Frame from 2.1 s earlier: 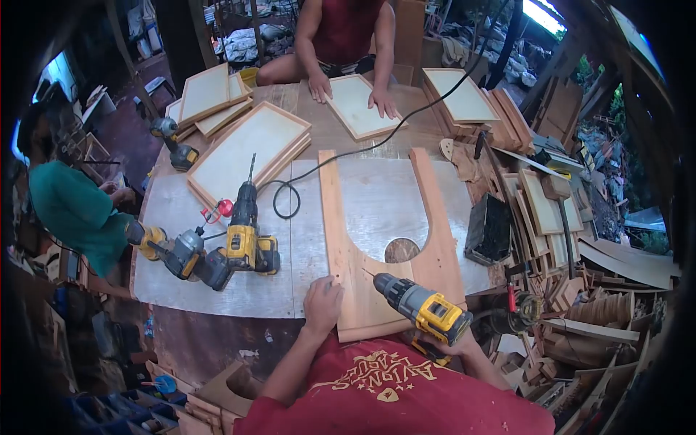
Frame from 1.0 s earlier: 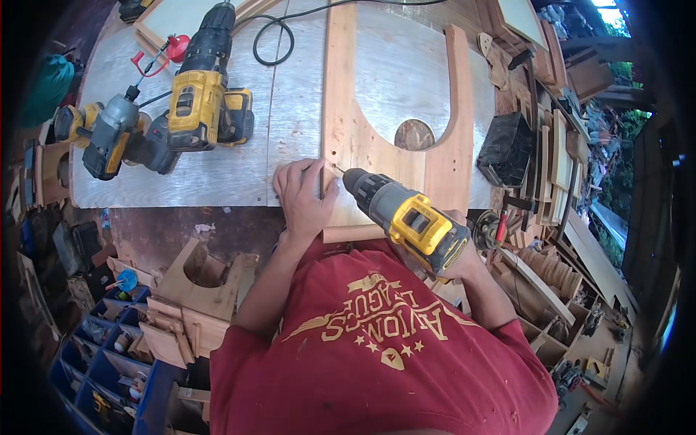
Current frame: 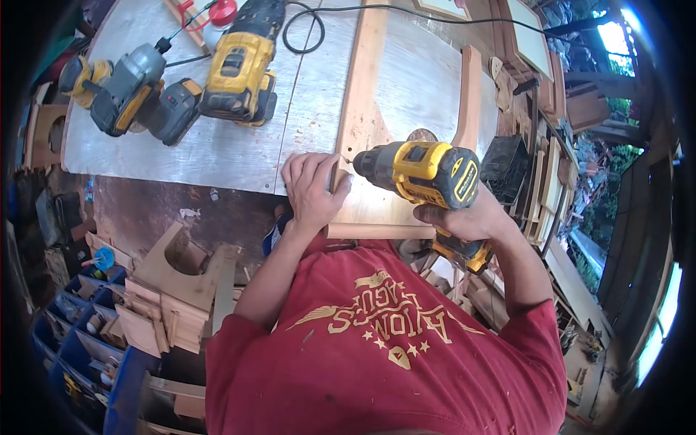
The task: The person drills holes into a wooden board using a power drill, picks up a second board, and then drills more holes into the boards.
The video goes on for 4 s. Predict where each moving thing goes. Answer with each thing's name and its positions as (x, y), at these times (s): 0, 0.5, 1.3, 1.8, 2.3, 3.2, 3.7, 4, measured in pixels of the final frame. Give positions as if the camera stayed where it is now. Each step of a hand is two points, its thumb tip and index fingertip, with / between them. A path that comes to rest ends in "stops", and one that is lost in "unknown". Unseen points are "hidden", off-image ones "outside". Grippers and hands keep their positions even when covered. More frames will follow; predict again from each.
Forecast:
yellow cordless drill with grey collar and thin bit: (422, 172) (419, 179) (418, 172) (418, 177) (417, 180) (482, 205) (436, 197) (427, 189)
left hand: (346, 178)/(337, 157) (343, 177)/(335, 155) (464, 190)/(450, 136) (459, 189)/(444, 140) (426, 202)/(388, 134) (338, 150)/(322, 129) (347, 169)/(337, 148) (344, 167)/(336, 149)
right hand: (420, 214)/(413, 180) (415, 223)/(411, 190) (425, 218)/(416, 172) (418, 212)/(413, 179) (413, 218)/(407, 191) (458, 249)/(460, 226) (427, 238)/(426, 210) (423, 227)/(420, 201)

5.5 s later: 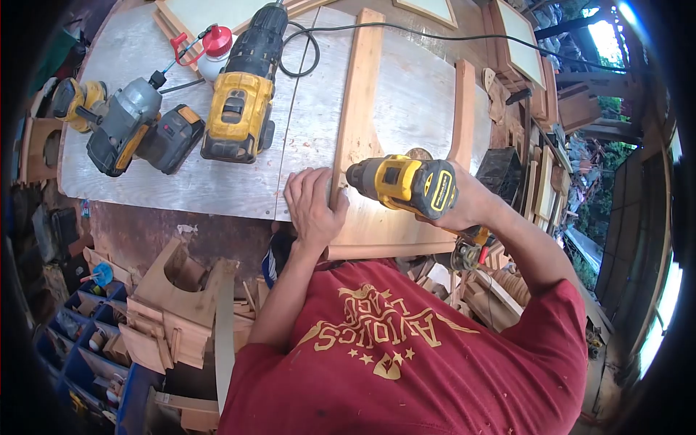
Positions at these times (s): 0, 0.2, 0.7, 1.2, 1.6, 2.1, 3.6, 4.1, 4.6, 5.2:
yellow cordless drill with grey collar and thin bit: (405, 183) (403, 182) (505, 206) (561, 200) (545, 142) (536, 134) stops
left hand: (341, 192)/(329, 171) (341, 193)/(329, 172) (344, 195)/(334, 174) (354, 179)/(337, 165) (340, 176)/(334, 169) (341, 177)/(334, 176) (262, 300)/(255, 291) (334, 254)/(333, 242) (317, 246)/(312, 237) (272, 237)/(263, 229)
right hand: (417, 211)/(407, 185) (417, 212)/(409, 188) (470, 233)/(465, 197) (516, 187)/(521, 178) (515, 127)/(521, 131) (508, 123)/(512, 125) (438, 229)/(455, 214) (443, 241)/(452, 226) (446, 239)/(458, 223) (444, 225)/(458, 214)

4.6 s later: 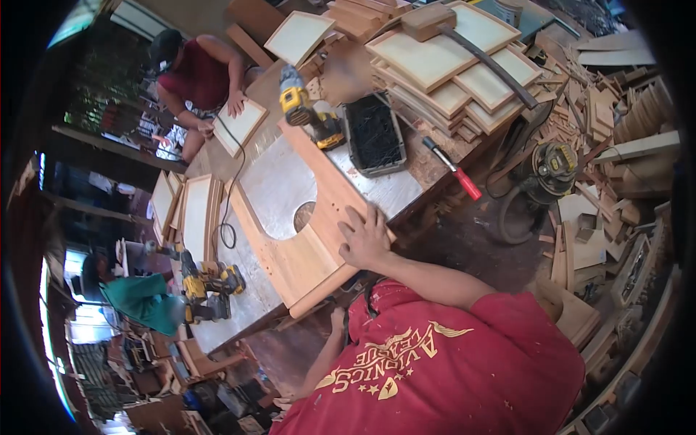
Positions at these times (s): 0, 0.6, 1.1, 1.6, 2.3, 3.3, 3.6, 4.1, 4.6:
left hand: (348, 308)/(346, 304) (323, 320)/(320, 318) (344, 350)/(344, 351) (343, 343)/(343, 345) (349, 351)/(348, 350) (394, 339)/(395, 338) (427, 358)/(430, 361) (431, 401)/(432, 413) (434, 394)/(441, 403)
right hand: (346, 245)/(344, 223) (345, 233)/(347, 214) (347, 232)/(349, 213) (348, 233)/(351, 213) (347, 232)/(352, 213) (353, 249)/(345, 219) (360, 240)/(348, 215) (352, 237)/(344, 216) (352, 241)/(344, 220)

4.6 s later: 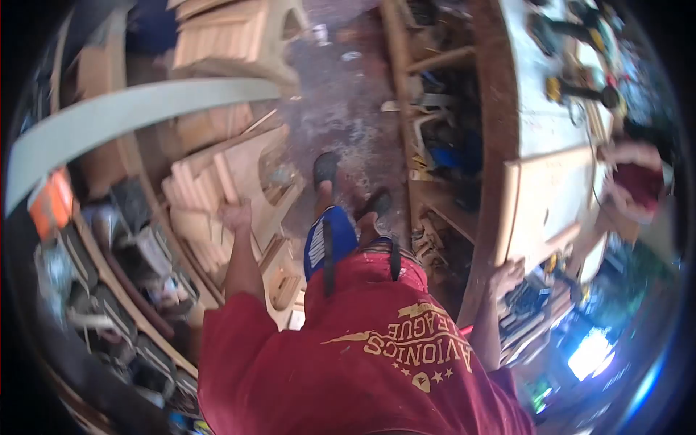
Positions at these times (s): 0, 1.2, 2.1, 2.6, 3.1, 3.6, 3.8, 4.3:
U-shaped wooden board with pale centre stripe: (248, 185) (368, 284) outside outside (464, 421) (455, 415) (478, 424) (558, 420)
left hand: (247, 200)/(227, 203) (322, 260)/(300, 257) outside outside outside/(329, 418) (354, 423)/(337, 396) outside/(385, 431) (512, 424)/outside
right hand: (509, 260)/(521, 258) (516, 256)/(530, 239) (428, 301)/(416, 274) (448, 360)/(444, 336) (466, 364)/(484, 323) (457, 347)/(465, 320) (491, 341)/(490, 309) (560, 434)/(570, 418)

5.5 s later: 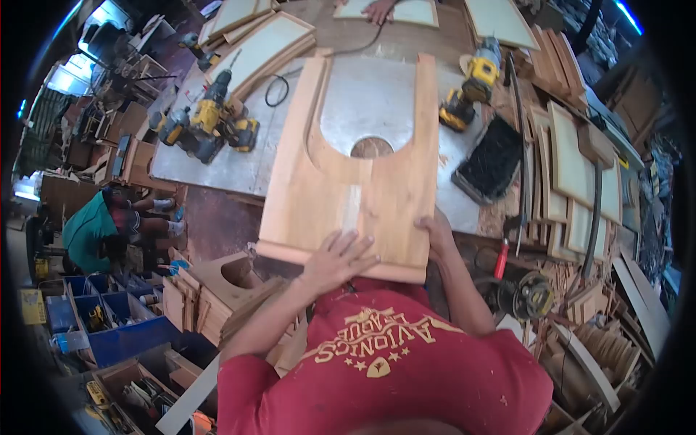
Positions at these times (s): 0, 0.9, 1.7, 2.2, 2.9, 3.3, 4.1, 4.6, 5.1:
yellow cordless drill with black collar and thick bit: (209, 110) (209, 110) (209, 110) (209, 110) (216, 112) (202, 97) (306, 236) (303, 229) (292, 207)
left hand: (358, 268)/(377, 256) (356, 244)/(370, 228) (330, 248)/(307, 217) (268, 214)/(259, 201) (222, 229)/(224, 220) (236, 213)/(240, 202) (293, 180)/(310, 176) (298, 179)/(314, 176) (299, 176)/(315, 175)
right hand: (418, 223)/(411, 199) (463, 119)/(494, 111) (447, 87)/(471, 88) (272, 144)/(283, 111) (210, 122)/(219, 108) (205, 120)/(229, 103) (296, 258)/(307, 238) (291, 243)/(306, 232) (274, 228)/(294, 209)

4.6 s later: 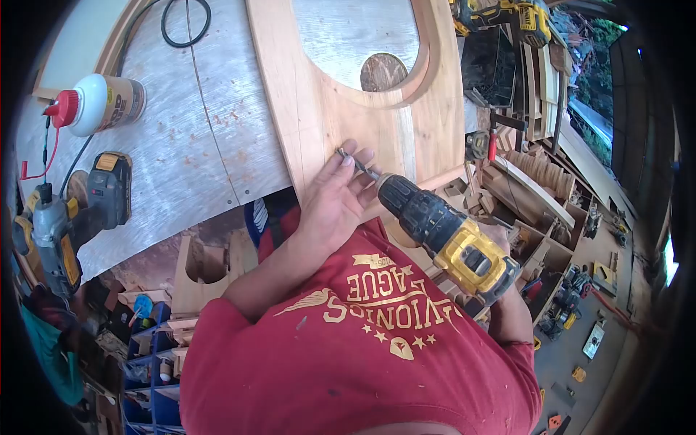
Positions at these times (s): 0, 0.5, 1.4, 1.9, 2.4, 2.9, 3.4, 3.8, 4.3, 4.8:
yellow cordless drill with black collar and thick bit: (457, 245) (461, 240) (427, 184) (427, 171) (425, 169) (421, 170) stops
left hand: (344, 161)/(353, 143) (343, 158)/(354, 141) (537, 254)/(543, 202) (537, 242)/(538, 187) (521, 252)/(532, 191) (523, 253)/(529, 200) (517, 249)/(523, 206) (517, 247)/(525, 201) (509, 249)/(522, 193) (514, 218)/(511, 206)
right hand: (444, 263)/(446, 240) (445, 271)/(447, 235) (446, 251)/(435, 210) (453, 233)/(433, 186) (456, 228)/(426, 175) (449, 236)/(418, 163) (459, 243)/(427, 163) (456, 242)/(426, 169) (454, 234)/(421, 164) (453, 240)/(430, 189)

